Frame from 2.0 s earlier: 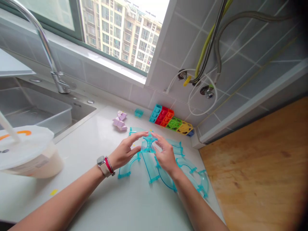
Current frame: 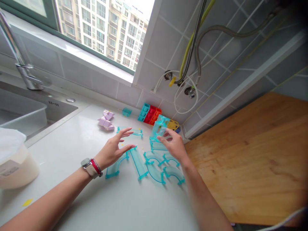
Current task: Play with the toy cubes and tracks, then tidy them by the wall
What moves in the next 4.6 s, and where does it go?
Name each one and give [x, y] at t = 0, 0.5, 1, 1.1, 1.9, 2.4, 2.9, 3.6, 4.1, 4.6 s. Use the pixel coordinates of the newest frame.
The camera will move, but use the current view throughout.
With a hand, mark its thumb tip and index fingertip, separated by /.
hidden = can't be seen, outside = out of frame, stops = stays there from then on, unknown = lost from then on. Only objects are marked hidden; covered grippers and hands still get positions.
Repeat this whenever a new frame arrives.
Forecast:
straight teal track: [157, 130] [185, 149] [185, 150] stops
straight teal track: [162, 131] [188, 149] [188, 150] [188, 150] stops
straight teal track: [139, 163] [139, 163] [139, 163] [139, 163] [139, 163] [139, 163] [139, 163] [138, 166] [138, 171] [137, 170]
left hand: [134, 146]/[132, 129] [135, 148]/[136, 146] [134, 148]/[136, 147] [135, 148]/[136, 148] [128, 144]/[128, 145] [111, 165]/[112, 158] [114, 175]/[110, 174] [109, 172]/[105, 176] [108, 169]/[98, 179] [107, 170]/[101, 169]
right hand: [159, 137]/[161, 129] [185, 150]/[190, 153] [184, 151]/[189, 152] [184, 150]/[188, 152] [187, 170]/[188, 162] [188, 174]/[188, 170] [193, 181]/[191, 175] [139, 193]/[136, 182] [144, 191]/[140, 187] [142, 188]/[142, 181]

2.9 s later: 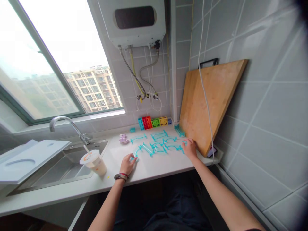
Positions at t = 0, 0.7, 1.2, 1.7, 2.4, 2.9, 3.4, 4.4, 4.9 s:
long curved teal track: [136, 152] [137, 153] [135, 155] [134, 155] [132, 155] [132, 154] [131, 154] [131, 155] [129, 158]
left hand: [136, 158]/[135, 159] [133, 157]/[133, 160] [132, 156]/[130, 162] [132, 157]/[130, 159] [129, 158]/[128, 160] [129, 158]/[127, 162] [130, 158]/[127, 164] [130, 156]/[130, 156] [146, 154]/[148, 152]
right hand: [184, 143]/[183, 141] [153, 161]/[149, 157] [154, 159]/[152, 159] [153, 159]/[153, 156] [152, 163]/[149, 158] [153, 161]/[152, 159] [155, 158]/[153, 158] [154, 156]/[153, 154] [154, 154]/[152, 155]

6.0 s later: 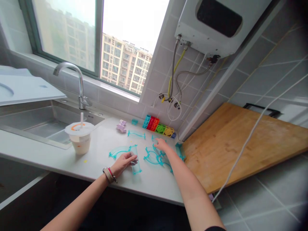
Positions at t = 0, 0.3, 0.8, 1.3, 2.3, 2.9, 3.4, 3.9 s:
straight teal track: [135, 160] [135, 160] [136, 157] [135, 159] [135, 164] [135, 169] [132, 167] hidden
straight teal track: [158, 140] [161, 140] [173, 137] [173, 149] [141, 172] [142, 173] [138, 171] hidden
left hand: [138, 156]/[135, 160] [137, 156]/[135, 160] [137, 155]/[136, 158] [137, 154]/[137, 157] [140, 160]/[136, 162] [143, 165]/[135, 168] [140, 159]/[138, 162] unknown
right hand: [154, 143]/[155, 141] [157, 139]/[158, 138] [176, 132]/[174, 132] [174, 139]/[172, 140] [144, 156]/[141, 160] [145, 157]/[146, 166] [143, 155]/[143, 165] [144, 159]/[139, 163]

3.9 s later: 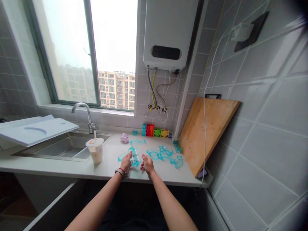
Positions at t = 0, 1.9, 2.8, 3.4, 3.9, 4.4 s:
straight teal track: hidden [146, 151] [163, 132] [165, 140] stops
straight teal track: hidden [149, 150] [165, 131] [167, 139] stops
right hand: [143, 154]/[141, 160] [151, 155]/[154, 154] [166, 136]/[167, 133] [166, 143]/[170, 141] [166, 138]/[166, 139] [153, 152]/[152, 151]

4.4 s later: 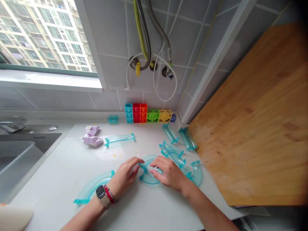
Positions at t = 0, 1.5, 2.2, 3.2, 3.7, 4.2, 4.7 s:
short curved teal track: [150, 179] [163, 170] [162, 167] [155, 164] [153, 165] stops
short curved teal track: [151, 160] [145, 169] [144, 167] stops
left hand: [140, 167]/[145, 166] [142, 167]/[149, 160] [140, 167]/[146, 158] [147, 177]/[146, 167] stops
right hand: [152, 171]/[149, 169] [160, 162]/[159, 168] [165, 157]/[156, 158] [156, 173]/[154, 159] [152, 175]/[153, 159] unknown

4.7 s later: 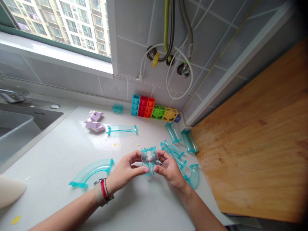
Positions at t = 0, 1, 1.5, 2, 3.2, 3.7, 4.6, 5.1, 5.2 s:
straight teal track: [188, 141] [188, 141] [188, 141] [188, 141] [188, 141] [188, 141] [178, 168] outside [87, 229]
straight teal track: [192, 141] [192, 141] [192, 141] [192, 141] [192, 141] [192, 141] [185, 167] outside [178, 227]
straight teal track: [171, 133] [171, 133] [171, 133] [169, 130] [94, 166] [137, 147] [133, 152] stops
straight teal track: [175, 132] [175, 132] [175, 132] [173, 128] [155, 209] [155, 202] stops
short curved teal track: [154, 159] [147, 169] [146, 173] stops
short curved teal track: [146, 160] [120, 142] [116, 143] [105, 149] stops
left hand: [150, 169]/[148, 161] [126, 145]/[122, 137] [120, 144]/[116, 135] [143, 165]/[146, 164] [92, 173]/[93, 153] [137, 149]/[140, 140] outside/[124, 227] outside/[114, 226] outside/[86, 217]
right hand: [154, 168]/[155, 155] [144, 179]/[144, 162] [147, 174]/[146, 161] [172, 133]/[173, 127] [168, 216]/[157, 200] [179, 197]/[174, 182] [197, 183]/[193, 167] outside outside

